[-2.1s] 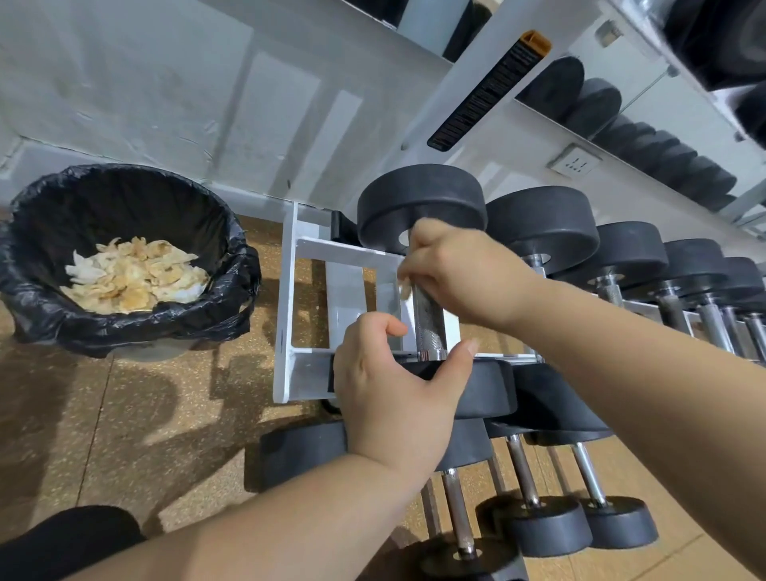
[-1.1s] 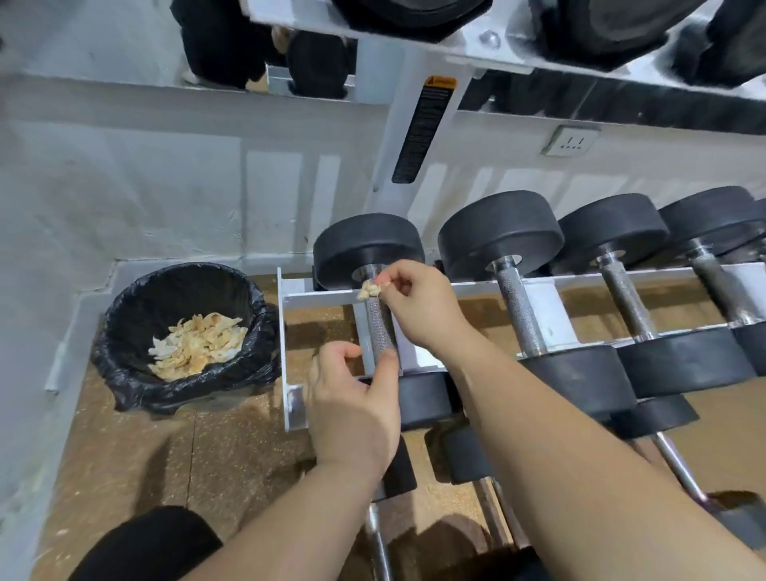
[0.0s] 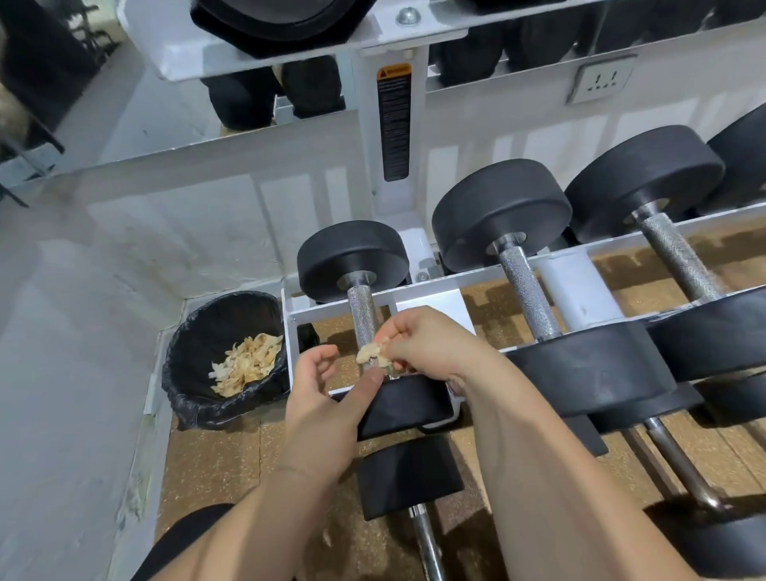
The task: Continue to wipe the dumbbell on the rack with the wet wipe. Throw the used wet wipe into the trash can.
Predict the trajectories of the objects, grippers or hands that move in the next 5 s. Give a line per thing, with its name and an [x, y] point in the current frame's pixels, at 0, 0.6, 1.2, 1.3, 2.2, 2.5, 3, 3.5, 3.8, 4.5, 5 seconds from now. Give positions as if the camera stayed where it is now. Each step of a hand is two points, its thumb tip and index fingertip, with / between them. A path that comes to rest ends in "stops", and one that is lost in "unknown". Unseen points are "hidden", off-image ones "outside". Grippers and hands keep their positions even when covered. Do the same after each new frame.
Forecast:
stained crumpled wet wipe: [371, 355] [365, 310] [360, 331] [375, 366] hidden hidden outside hidden hidden hidden hidden
right hand: [390, 352]/[379, 350] [388, 314]/[373, 315] [377, 316]/[357, 323] [387, 352]/[367, 363] unknown

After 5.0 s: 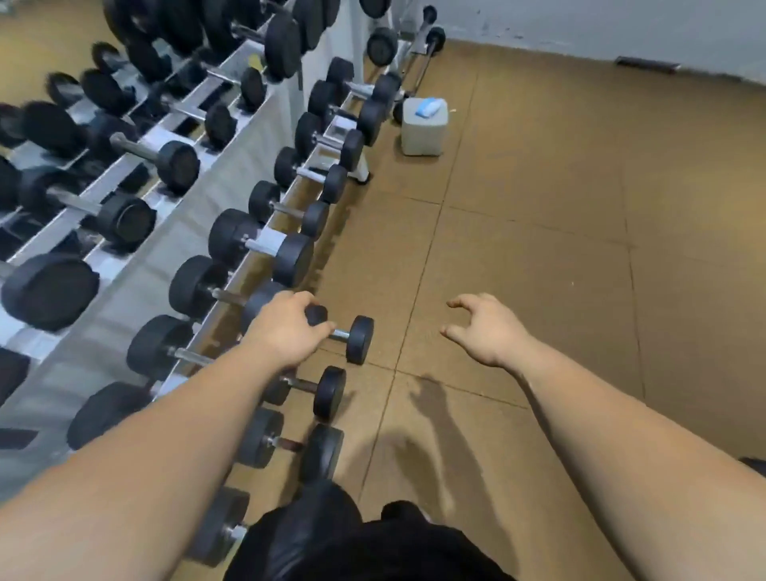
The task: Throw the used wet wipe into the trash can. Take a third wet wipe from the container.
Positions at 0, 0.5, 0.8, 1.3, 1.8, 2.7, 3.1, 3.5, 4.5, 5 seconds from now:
left hand: [337, 322]/[320, 308] [449, 154]/[433, 149] [469, 97]/[452, 97] [501, 27]/[483, 30] outside/[455, 5] [439, 71]/[428, 79] [433, 100]/[423, 104] [431, 103]/[425, 109] [426, 109]/[416, 108] [430, 109]/[427, 111]
right hand: [440, 327]/[448, 304] [521, 166]/[528, 156] [548, 99]/[553, 96] [557, 23]/[556, 24] outside [449, 69]/[442, 71] [440, 101]/[434, 102] [436, 101]/[432, 101] stops

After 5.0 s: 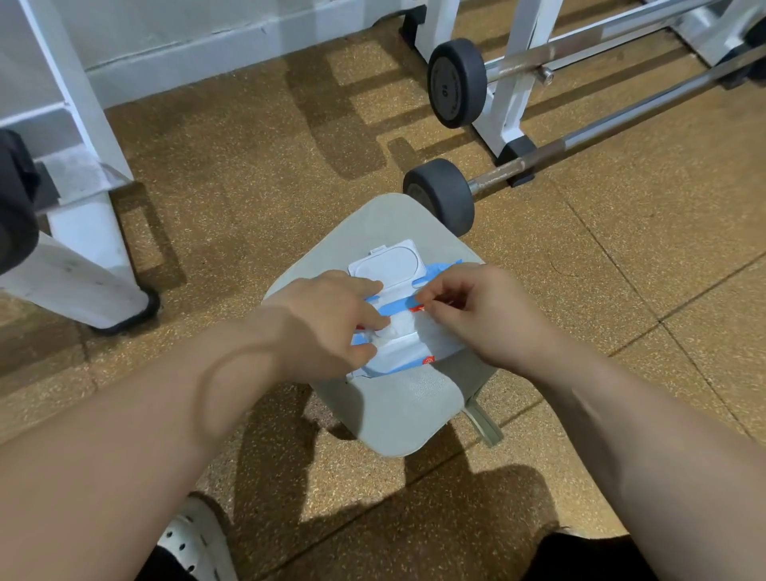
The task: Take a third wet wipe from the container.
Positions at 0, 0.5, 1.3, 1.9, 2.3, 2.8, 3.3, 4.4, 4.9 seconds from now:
white wet wipe: [421, 323] [396, 330] [413, 321] [423, 316] [423, 316] [428, 307] [424, 308] [413, 281] [404, 288]
left hand: [379, 340]/[393, 319] [373, 344]/[389, 323] [367, 340]/[393, 304] [370, 336]/[396, 298] [369, 339]/[393, 301] [372, 341]/[390, 302] [415, 284]/[404, 297] [369, 265]/[375, 268] [369, 266]/[384, 252]
right hand: [431, 304]/[420, 305] [405, 315]/[411, 327] [409, 292]/[415, 300] [424, 287]/[427, 291] [419, 280]/[423, 286] [424, 280]/[423, 284] [418, 300]/[426, 293] [446, 258]/[442, 274] [423, 277]/[415, 233]

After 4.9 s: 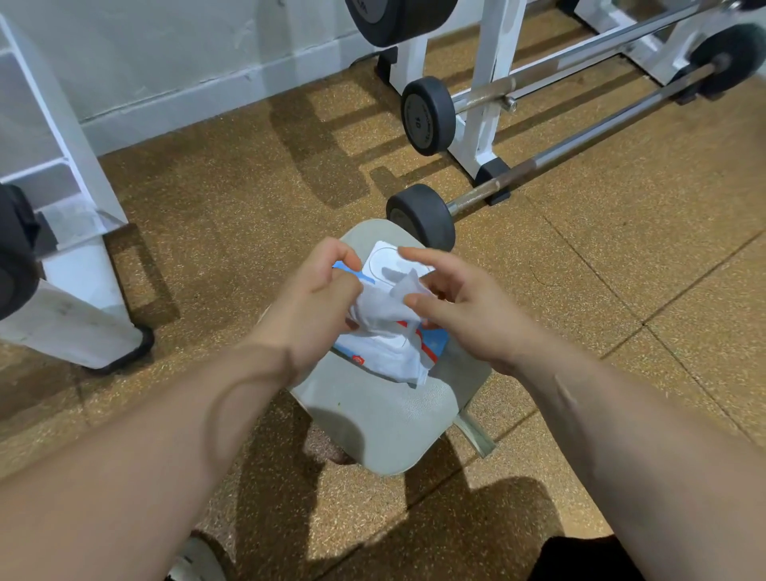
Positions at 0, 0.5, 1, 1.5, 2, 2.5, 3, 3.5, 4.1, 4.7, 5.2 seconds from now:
blue wet wipe pack: [385, 335] [385, 292] [378, 282] [378, 282] [378, 282] [378, 282] [378, 282] [378, 282] [378, 282] hidden hidden
white wet wipe: [388, 307] [412, 290] [393, 273] [405, 270] [502, 240] [454, 280] [437, 199] hidden hidden hidden hidden
left hand: [353, 288]/[366, 275] [367, 320]/[351, 323] [364, 245]/[341, 252] [376, 255]/[384, 259] [342, 270]/[349, 264] [373, 266]/[385, 253] [429, 149]/[408, 163] unknown
right hand: [404, 296]/[395, 255] [471, 238]/[462, 250] [425, 250]/[431, 242] [414, 264]/[392, 269] [525, 224]/[510, 227] [484, 222]/[443, 275] [454, 148]/[444, 168] unknown

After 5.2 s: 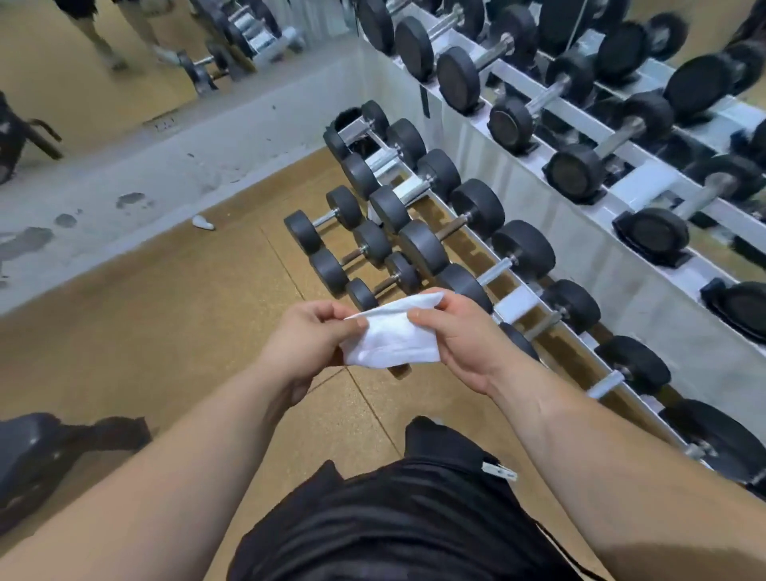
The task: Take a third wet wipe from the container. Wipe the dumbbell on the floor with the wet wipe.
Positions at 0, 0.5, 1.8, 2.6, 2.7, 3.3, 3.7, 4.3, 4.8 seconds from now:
white wet wipe: [393, 334] [375, 217] [411, 326] [411, 324] [408, 326] [401, 334] [400, 336] [408, 329] [407, 326]
left hand: [361, 326]/[361, 328] [356, 205]/[356, 208] [395, 323]/[391, 327] stops
right hand: [413, 316]/[406, 308] [395, 212]/[399, 212] [410, 330]/[409, 332] [414, 324]/[414, 320] [407, 327]/[409, 323] [401, 335]/[401, 330] [400, 335]/[401, 331] [409, 327]/[409, 324] [405, 329]/[406, 328]

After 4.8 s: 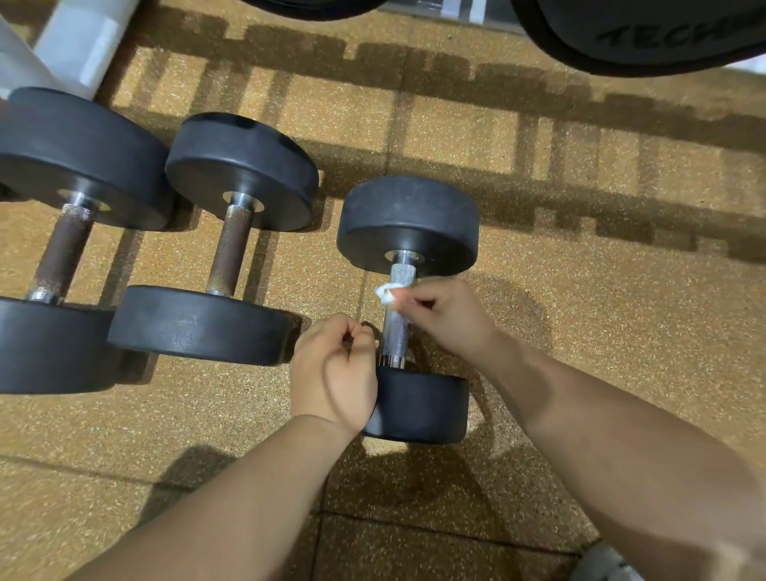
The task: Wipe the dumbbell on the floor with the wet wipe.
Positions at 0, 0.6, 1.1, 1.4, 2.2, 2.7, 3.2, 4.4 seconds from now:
white wet wipe: [390, 292] [395, 260] [389, 293] [400, 276] [473, 320] [475, 282] [473, 292] [483, 317]
small black dumbbell with chrome handle: [399, 315] [399, 315] [399, 315] [409, 314] [492, 325] [495, 326] [489, 325] [496, 327]
left hand: [358, 331]/[362, 346] [356, 331]/[361, 349] [357, 332]/[366, 346] [379, 327]/[379, 342] [514, 358]/[467, 340] [501, 355]/[465, 333] [479, 355]/[458, 330] [506, 363]/[468, 332]
right hand: [393, 302]/[391, 299] [411, 266]/[397, 254] [405, 298]/[387, 285] [414, 281]/[397, 270] [485, 320]/[471, 312] [494, 283]/[480, 274] [477, 296]/[478, 286] [483, 325]/[479, 312]

